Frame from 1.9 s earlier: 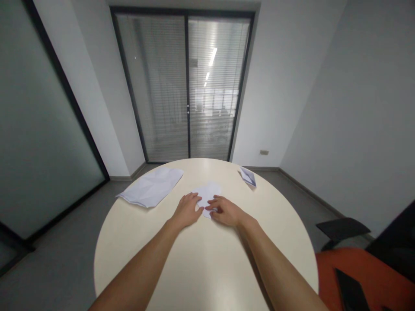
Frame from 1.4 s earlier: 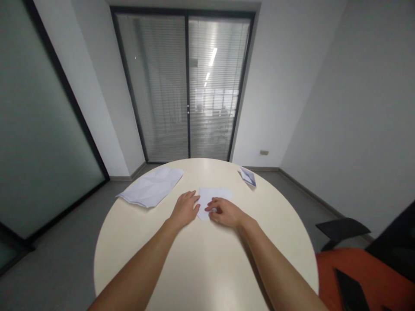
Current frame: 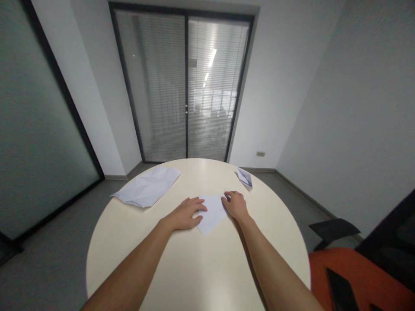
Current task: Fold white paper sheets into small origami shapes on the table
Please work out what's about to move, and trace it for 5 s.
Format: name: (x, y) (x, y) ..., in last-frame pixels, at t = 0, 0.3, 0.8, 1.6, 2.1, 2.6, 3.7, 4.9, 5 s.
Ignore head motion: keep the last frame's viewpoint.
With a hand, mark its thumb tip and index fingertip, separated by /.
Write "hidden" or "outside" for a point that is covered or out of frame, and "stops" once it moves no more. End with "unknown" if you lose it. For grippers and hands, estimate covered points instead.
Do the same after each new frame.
white folded paper sheet: (209, 212) (210, 212) (210, 212) (208, 206) (204, 202) (205, 199) stops
left hand: (201, 218)/(207, 211) (201, 219)/(207, 212) (201, 218)/(207, 211) (194, 205)/(197, 198) (189, 200)/(192, 201) (200, 210)/(195, 205) (199, 208)/(196, 203) stops
right hand: (223, 197)/(224, 195) (223, 198)/(227, 195) (223, 197)/(226, 197) (225, 197)/(224, 199) (212, 206)/(217, 203) (208, 208)/(217, 195) (209, 207)/(216, 199) stops

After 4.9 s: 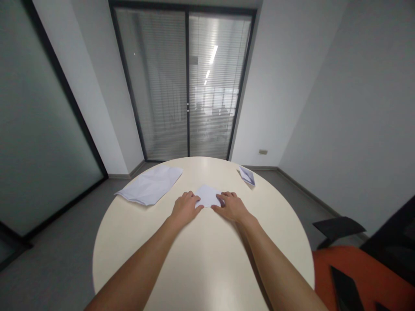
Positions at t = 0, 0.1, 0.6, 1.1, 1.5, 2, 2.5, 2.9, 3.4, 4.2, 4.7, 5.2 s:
left hand: (202, 206)/(200, 200) (202, 205)/(200, 200) (203, 205)/(198, 202) (193, 200)/(194, 202) (192, 197)/(192, 199) (191, 198)/(193, 197) (189, 199)/(194, 191) (195, 201)/(202, 199) (195, 200)/(200, 198) (195, 197)/(198, 197) (198, 201)/(199, 200) (205, 208)/(207, 200)
right hand: (213, 206)/(217, 198) (213, 206)/(217, 198) (214, 202)/(217, 197) (224, 200)/(221, 195) (225, 197)/(223, 194) (226, 196)/(224, 192) (226, 197)/(224, 189) (207, 208)/(206, 196) (216, 200)/(220, 192) (220, 198)/(221, 195) (213, 203)/(213, 200) (208, 203)/(209, 195)

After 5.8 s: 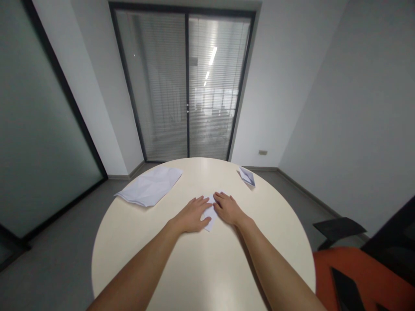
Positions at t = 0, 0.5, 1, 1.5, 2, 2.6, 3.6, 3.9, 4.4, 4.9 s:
white folded paper sheet: (209, 210) (210, 208) (207, 203) (205, 203) (205, 203) (204, 206) (206, 206) (206, 204) (207, 202) (207, 199)
left hand: (210, 219)/(213, 206) (207, 216)/(211, 205) (207, 211)/(205, 202) (207, 211)/(205, 198) (205, 211)/(203, 197) (207, 215)/(209, 197) (207, 211)/(207, 198) (205, 209)/(206, 199) (205, 206)/(207, 199) (195, 201)/(203, 193)
right hand: (215, 204)/(212, 197) (218, 200)/(220, 194) (213, 203)/(213, 199) (209, 209)/(207, 196) (209, 210)/(206, 199) (207, 206)/(204, 195) (209, 213)/(207, 197) (211, 212)/(208, 197) (214, 205)/(207, 197) (216, 199)/(209, 191)

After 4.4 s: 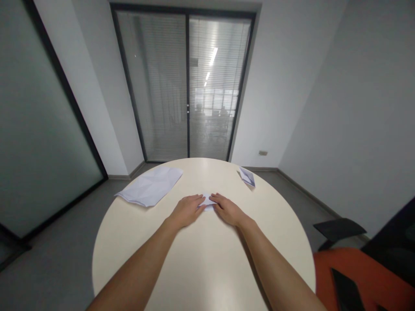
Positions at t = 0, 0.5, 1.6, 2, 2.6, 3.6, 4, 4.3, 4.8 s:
white folded paper sheet: (207, 202) (207, 199) (208, 194) (209, 191) (208, 187) (208, 185) (205, 185) (209, 187) (207, 191)
left hand: (205, 206)/(207, 200) (196, 201)/(203, 193) (192, 192)/(196, 188) (191, 192)/(192, 192) (196, 193)/(196, 193) (204, 196)/(205, 194) (205, 197)/(200, 188) (204, 198)/(199, 186) (195, 195)/(196, 188)
right hand: (215, 205)/(208, 198) (216, 199)/(209, 191) (225, 190)/(223, 187) (229, 188)/(227, 185) (221, 188)/(219, 186) (206, 199)/(205, 192) (207, 200)/(204, 193) (207, 201)/(204, 194) (217, 192)/(215, 185)

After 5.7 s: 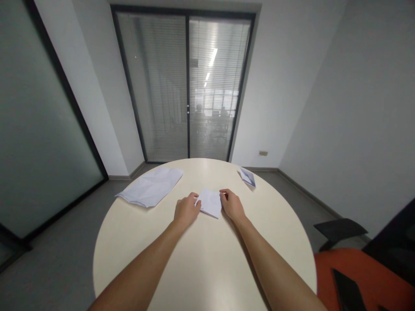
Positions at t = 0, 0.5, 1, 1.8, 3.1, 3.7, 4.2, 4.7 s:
left hand: (198, 201)/(198, 198) (200, 205)/(199, 200) (202, 210)/(208, 202) (206, 210)/(205, 201) (208, 213)/(206, 202) (207, 211)/(204, 203) (204, 206)/(203, 205) (198, 202)/(198, 204)
right hand: (222, 194)/(219, 192) (210, 203)/(206, 201) (210, 207)/(209, 197) (210, 205)/(210, 195) (210, 206)/(202, 204) (216, 212)/(205, 209) (213, 205)/(209, 206) (214, 200)/(213, 203)

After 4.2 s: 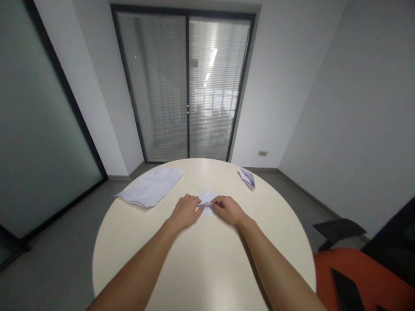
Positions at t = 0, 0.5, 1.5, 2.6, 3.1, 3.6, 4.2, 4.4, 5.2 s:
white folded paper sheet: (206, 203) (208, 207) (208, 209) (210, 211) (210, 210) (207, 207) (208, 208) (208, 209) (207, 212)
right hand: (212, 204)/(209, 206) (213, 199)/(212, 203) (214, 201)/(212, 200) (213, 204)/(210, 198) (216, 203)/(213, 203) (210, 206)/(211, 198) (219, 201)/(217, 202) (218, 200)/(217, 202) (214, 199)/(213, 191)

